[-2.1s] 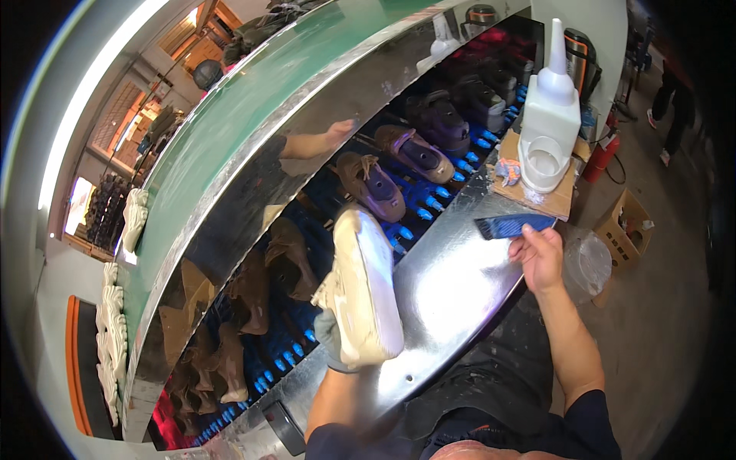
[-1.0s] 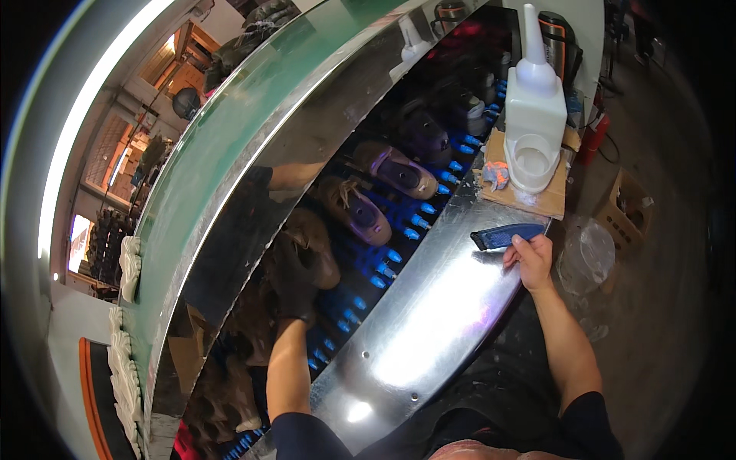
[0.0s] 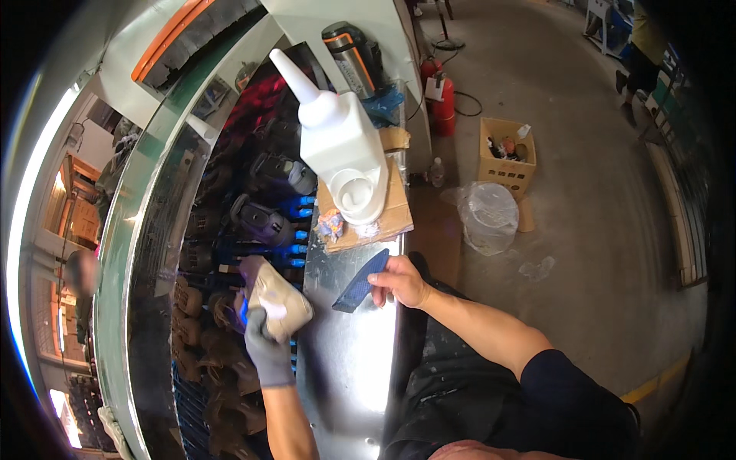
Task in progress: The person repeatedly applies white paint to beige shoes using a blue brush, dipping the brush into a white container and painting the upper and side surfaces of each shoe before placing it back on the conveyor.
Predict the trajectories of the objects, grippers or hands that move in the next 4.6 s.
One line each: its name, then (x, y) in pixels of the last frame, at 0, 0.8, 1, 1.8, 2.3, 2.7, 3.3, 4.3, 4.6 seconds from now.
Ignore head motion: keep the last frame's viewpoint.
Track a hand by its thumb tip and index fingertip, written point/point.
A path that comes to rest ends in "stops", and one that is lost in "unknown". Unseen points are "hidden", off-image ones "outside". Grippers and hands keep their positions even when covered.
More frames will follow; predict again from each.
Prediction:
blue brush: (361, 282) (387, 249) (392, 246) (405, 219) (394, 217) (399, 176) (365, 159) (366, 181) (388, 224)
beige shoe: (274, 299) (315, 356) (305, 353) (309, 387) (319, 381) (331, 376) (334, 360) stops
left hand: (271, 316)/(270, 309) (361, 365)/(307, 316) (341, 362)/(290, 310) (341, 395)/(271, 370) (345, 381)/(315, 352) (336, 381)/(348, 355) (339, 379)/(352, 356) (330, 374)/(357, 357) (359, 389)/(335, 366)
right hand: (370, 276)/(368, 283) (398, 243)/(392, 248) (401, 241)/(397, 246) (413, 213)/(409, 217) (400, 213)/(398, 213) (403, 176)/(402, 175) (370, 164)/(384, 158) (373, 164)/(375, 168) (397, 214)/(396, 218)

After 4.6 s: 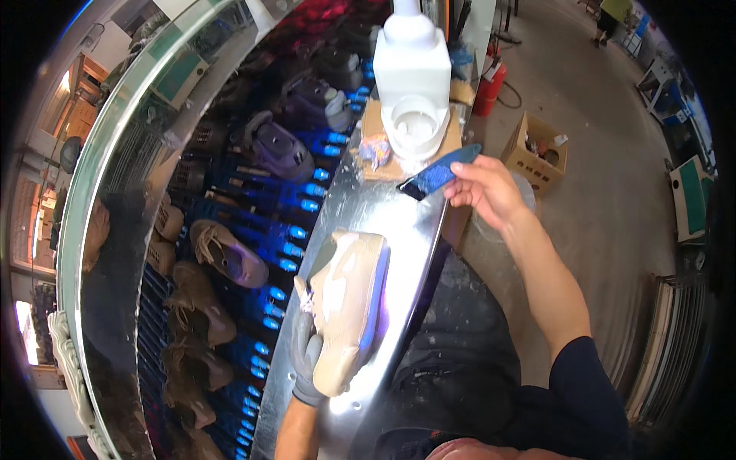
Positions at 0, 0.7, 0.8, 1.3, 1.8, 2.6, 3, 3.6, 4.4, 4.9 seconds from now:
blue brush: (439, 172) (423, 227) (421, 236) (414, 268) (419, 297) (419, 292) (412, 303) (434, 249) (447, 256) (457, 296)
beige shoe: (345, 308) (348, 313) (346, 313) (345, 311) (346, 309) (351, 289) (350, 288) (363, 285) (368, 279) (372, 275)
left hand: (357, 340)/(339, 309) (337, 344)/(320, 313) (336, 344)/(319, 313) (334, 341)/(318, 310) (339, 339)/(322, 308) (342, 312)/(332, 282) (360, 324)/(346, 301) (371, 302)/(341, 287) (390, 312)/(366, 277) (393, 310)/(373, 261)
right hand: (454, 166)/(449, 170) (432, 233)/(427, 231) (430, 242)/(425, 237) (429, 275)/(418, 258) (428, 303)/(423, 290) (424, 299)/(426, 290) (424, 310)/(418, 298) (447, 252)/(439, 251) (459, 264)/(456, 260) (468, 307)/(465, 290)

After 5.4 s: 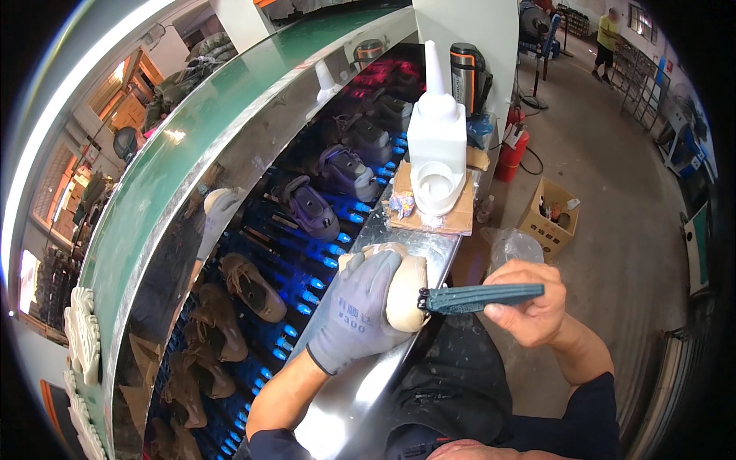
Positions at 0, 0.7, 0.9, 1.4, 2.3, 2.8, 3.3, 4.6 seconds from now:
blue brush: (480, 297) (484, 296) (485, 293) (496, 255) (446, 179) (453, 184) (448, 240) (443, 292)
beige shoe: (397, 285) (417, 265) (421, 262) (409, 235) (373, 280) (367, 303) (373, 309) (381, 308)
left hand: (414, 314)/(405, 255) (418, 295)/(421, 242) (421, 295)/(429, 228) (411, 279)/(415, 200) (354, 316)/(352, 276) (335, 315)/(351, 291) (343, 326)/(356, 296) (350, 321)/(360, 294)
right hand: (487, 307)/(487, 292) (505, 297)/(493, 286) (509, 296)/(495, 281) (515, 253)/(499, 244) (447, 182)/(454, 177) (464, 176)/(462, 180) (459, 241)/(452, 237) (452, 301)/(447, 282)

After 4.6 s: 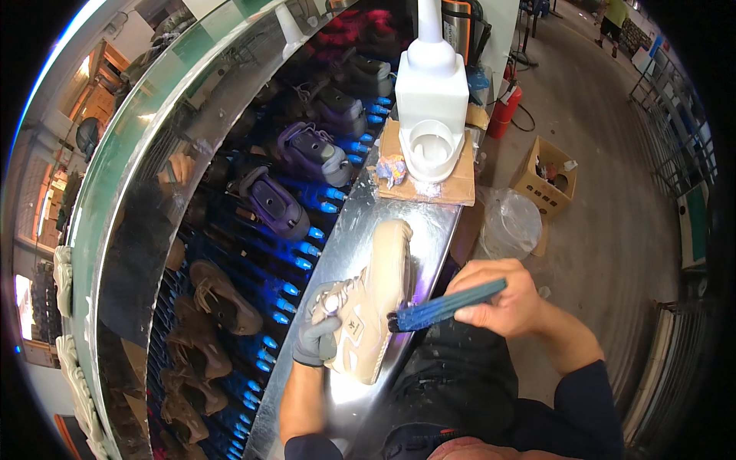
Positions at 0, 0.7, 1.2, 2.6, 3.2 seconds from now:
blue brush: (446, 306) (439, 293) (429, 329) (435, 292) (450, 294)
beige shoe: (370, 304) (371, 294) (374, 292) (356, 274) (364, 272)
left hand: (337, 324)/(345, 286) (341, 310)/(349, 275) (343, 306)/(350, 271) (321, 282)/(337, 246) (332, 285)/(334, 254)
right hand: (457, 315)/(452, 295) (447, 303)/(443, 289) (463, 332)/(435, 323) (445, 297)/(440, 285) (453, 302)/(454, 288)

